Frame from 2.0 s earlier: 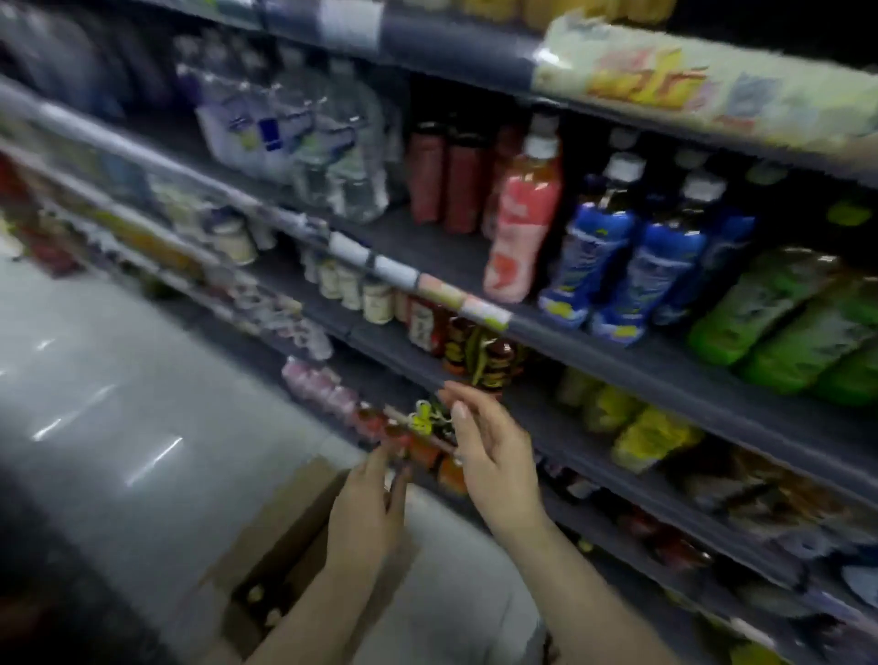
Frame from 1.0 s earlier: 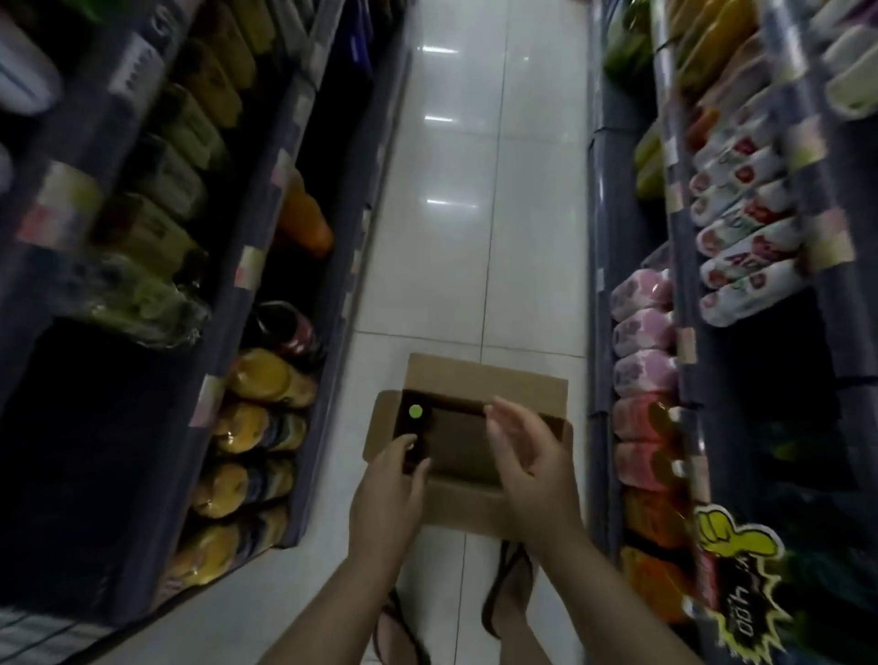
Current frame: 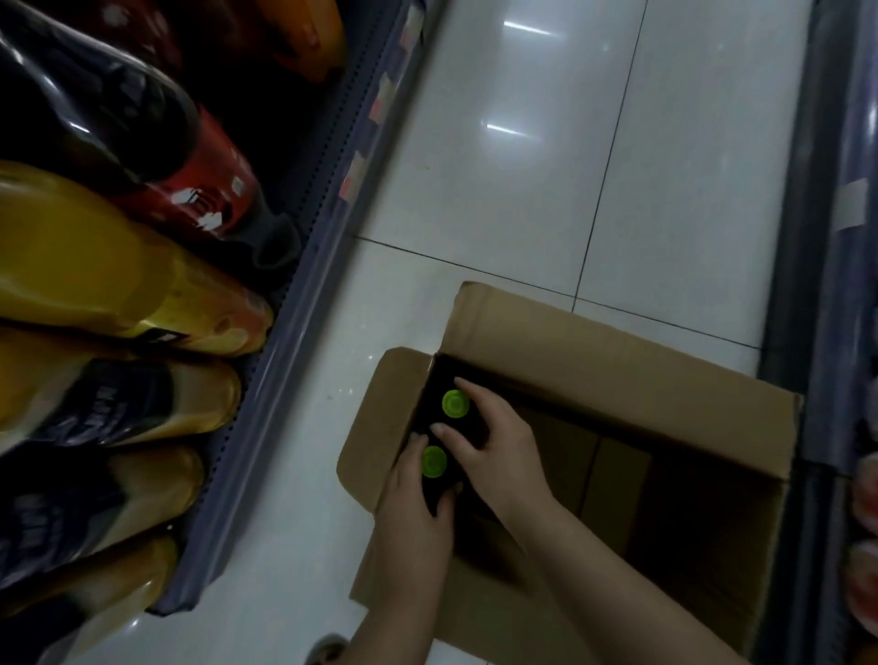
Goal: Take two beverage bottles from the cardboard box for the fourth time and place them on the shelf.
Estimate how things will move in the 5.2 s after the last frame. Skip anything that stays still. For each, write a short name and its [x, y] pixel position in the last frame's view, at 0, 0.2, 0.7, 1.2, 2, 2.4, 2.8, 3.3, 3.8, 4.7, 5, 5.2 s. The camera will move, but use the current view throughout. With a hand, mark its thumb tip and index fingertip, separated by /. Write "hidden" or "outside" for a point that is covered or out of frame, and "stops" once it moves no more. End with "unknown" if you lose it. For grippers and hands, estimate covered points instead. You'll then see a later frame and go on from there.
green tea bottle with green cap: [436, 469] [435, 472] [499, 479] hidden hidden hidden hidden hidden hidden hidden hidden hidden
green tea bottle with green cap: [457, 411] [456, 411] [632, 429] hidden hidden hidden hidden hidden hidden hidden hidden hidden
left hand: [454, 476]/[424, 425] [444, 474]/[422, 430] [525, 518]/[525, 427] unknown
right hand: [438, 427]/[452, 377] [452, 426]/[452, 382] [629, 461]/[668, 372] unknown

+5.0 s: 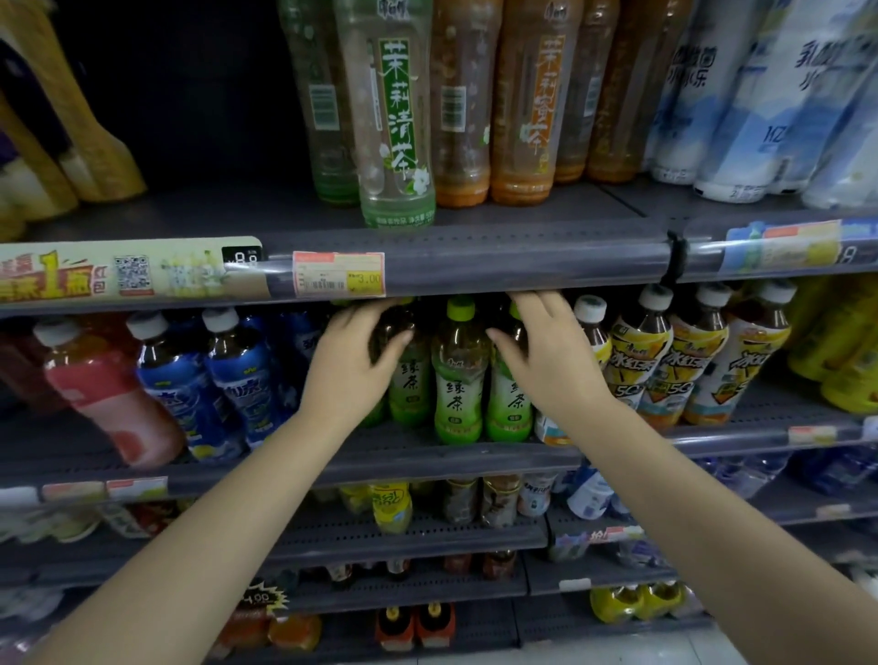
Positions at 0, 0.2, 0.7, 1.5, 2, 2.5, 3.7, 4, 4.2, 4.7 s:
green tea bottle with green cap: [354, 359] [354, 359] [354, 365] [347, 365] [336, 374] [336, 379] [336, 380] [328, 372] stops
green tea bottle with green cap: [410, 367] [410, 367] [403, 359] [397, 362] [390, 375] stops
left hand: [407, 331]/[399, 295] [353, 351]/[341, 317] [355, 360]/[320, 326] [364, 363]/[324, 328] [353, 375]/[320, 339] [358, 393]/[319, 333] [355, 410]/[303, 353] [391, 381]/[362, 331] [415, 347]/[375, 297] [450, 345]/[423, 295]
right hand: [493, 327]/[501, 287] [439, 355]/[435, 322] [373, 346]/[424, 291] [379, 319]/[412, 294] [375, 317]/[390, 312] [365, 316]/[397, 295] [398, 362]/[417, 302] [504, 347]/[535, 306] [497, 331]/[538, 290] [500, 336]/[529, 303]

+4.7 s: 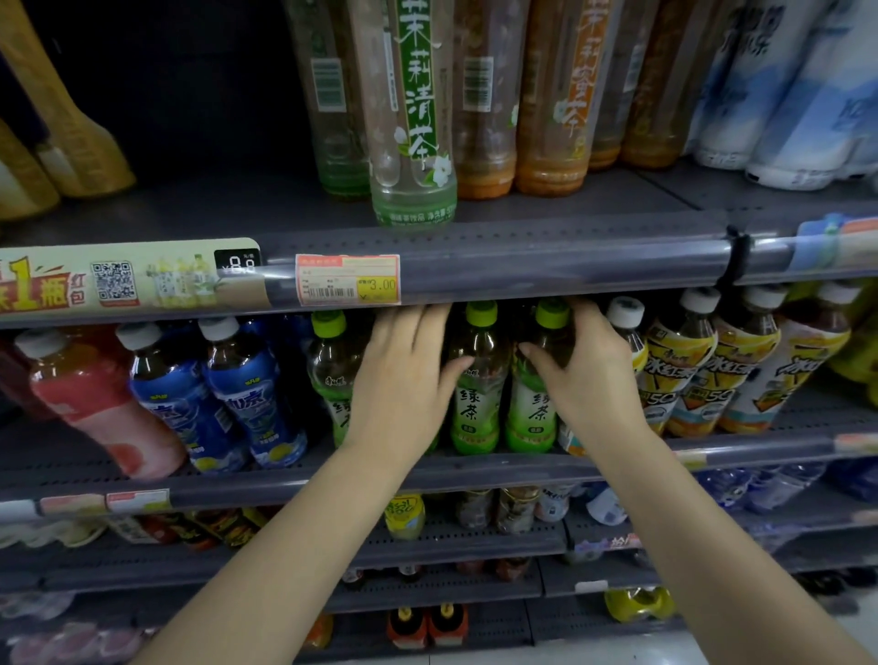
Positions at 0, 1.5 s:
left hand: [470, 355]/[440, 298] [485, 405]/[455, 316]
right hand: [524, 343]/[556, 306] [533, 376]/[572, 304]

